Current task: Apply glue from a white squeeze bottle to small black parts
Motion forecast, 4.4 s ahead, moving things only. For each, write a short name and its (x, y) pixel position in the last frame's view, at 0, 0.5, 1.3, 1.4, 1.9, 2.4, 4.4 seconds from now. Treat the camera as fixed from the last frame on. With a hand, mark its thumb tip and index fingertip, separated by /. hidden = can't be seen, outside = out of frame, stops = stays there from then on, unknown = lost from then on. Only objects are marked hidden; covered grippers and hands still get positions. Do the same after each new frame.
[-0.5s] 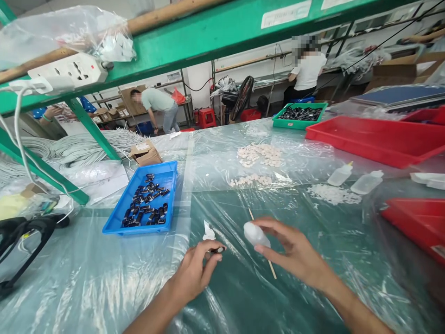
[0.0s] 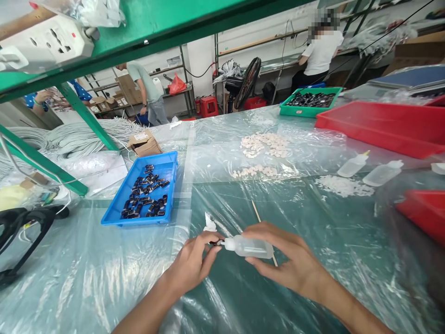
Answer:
white squeeze glue bottle: (250, 247) (256, 251) (257, 253) (256, 253) (262, 238) (260, 245) (253, 258)
left hand: (218, 249)/(219, 241) (222, 251)/(225, 245) (222, 251)/(227, 247) (222, 252)/(227, 247) (219, 250)/(227, 237) (220, 249)/(225, 237) (219, 251)/(219, 243)
right hand: (249, 258)/(243, 239) (252, 262)/(243, 240) (254, 265)/(244, 244) (254, 264)/(244, 245) (260, 248)/(254, 230) (257, 256)/(250, 235) (248, 271)/(246, 248)

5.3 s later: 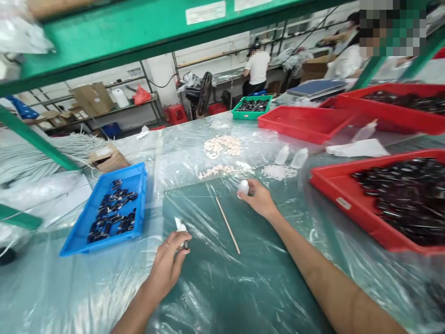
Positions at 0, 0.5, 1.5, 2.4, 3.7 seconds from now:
small black part: (185, 245) (186, 250) (188, 254) (197, 256) (192, 272)
left hand: (184, 248)/(191, 239) (186, 252)/(192, 243) (190, 260)/(192, 254) (197, 258)/(202, 258) (204, 261)/(197, 278)
right hand: (243, 184)/(242, 181) (237, 197)/(241, 183) (230, 155)/(226, 156) (208, 259)/(198, 259) (269, 180)/(268, 181)

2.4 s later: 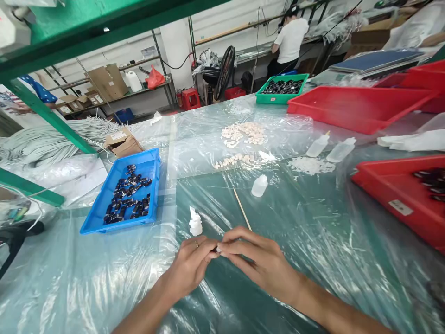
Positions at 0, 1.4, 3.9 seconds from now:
small black part: (215, 250) (207, 264) hidden
left hand: (215, 252)/(220, 252) (221, 255)/(212, 271) unknown
right hand: (227, 255)/(217, 255) (300, 173)/(298, 174) unknown

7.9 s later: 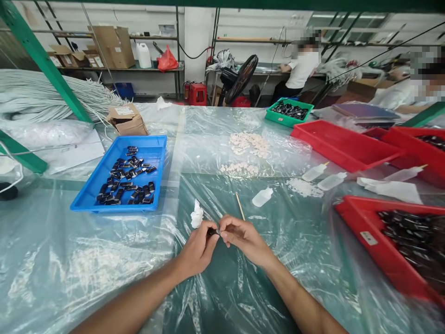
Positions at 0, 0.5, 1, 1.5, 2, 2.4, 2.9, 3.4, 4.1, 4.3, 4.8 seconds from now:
small black part: (213, 232) (239, 225) (219, 226) (214, 233) (211, 238) (213, 241) (213, 238) (203, 236) (198, 236) (187, 228) hidden
right hand: (224, 232)/(224, 232) (253, 229)/(247, 219) (236, 230)/(231, 230) (222, 233)/(222, 237) (220, 240)/(221, 244) (220, 241)/(220, 240) (232, 225)/(229, 220) (261, 203)/(254, 201) (306, 240)/(297, 238) (303, 248)/(300, 246) (304, 262)/(307, 263)

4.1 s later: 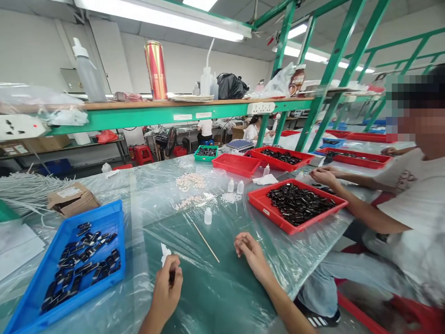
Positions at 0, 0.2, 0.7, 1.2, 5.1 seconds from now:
white squeeze glue bottle: (208, 216) (208, 216) (208, 216) (208, 216) (203, 226)
small black part: (172, 276) (161, 272) hidden hidden hidden
left hand: (181, 267)/(179, 270) (168, 264)/(166, 260) (106, 244)/(86, 234) (161, 258)/(160, 265) unknown
right hand: (238, 236)/(235, 238) (235, 241)/(235, 242) (237, 250)/(237, 249) (228, 229)/(227, 225) (210, 227)/(204, 215)

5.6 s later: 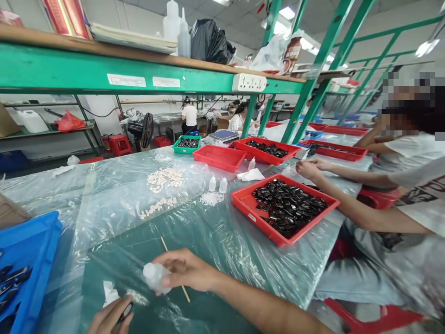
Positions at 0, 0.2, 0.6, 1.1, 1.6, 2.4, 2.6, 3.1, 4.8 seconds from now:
white squeeze glue bottle: (156, 276) (161, 278) (162, 269) (157, 286) (167, 292) (168, 305) (169, 306) (166, 309) (166, 278)
small black part: hidden hidden (122, 311) (128, 316) (135, 316) (137, 320) (138, 321) (139, 320) (128, 315)
right hand: (165, 283)/(153, 267) (167, 282)/(159, 265) (168, 272)/(161, 262) (160, 295)/(156, 280) (161, 311)/(160, 283) (169, 328)/(158, 296) (170, 327)/(158, 296) (169, 325)/(153, 298) (165, 291)/(163, 272)

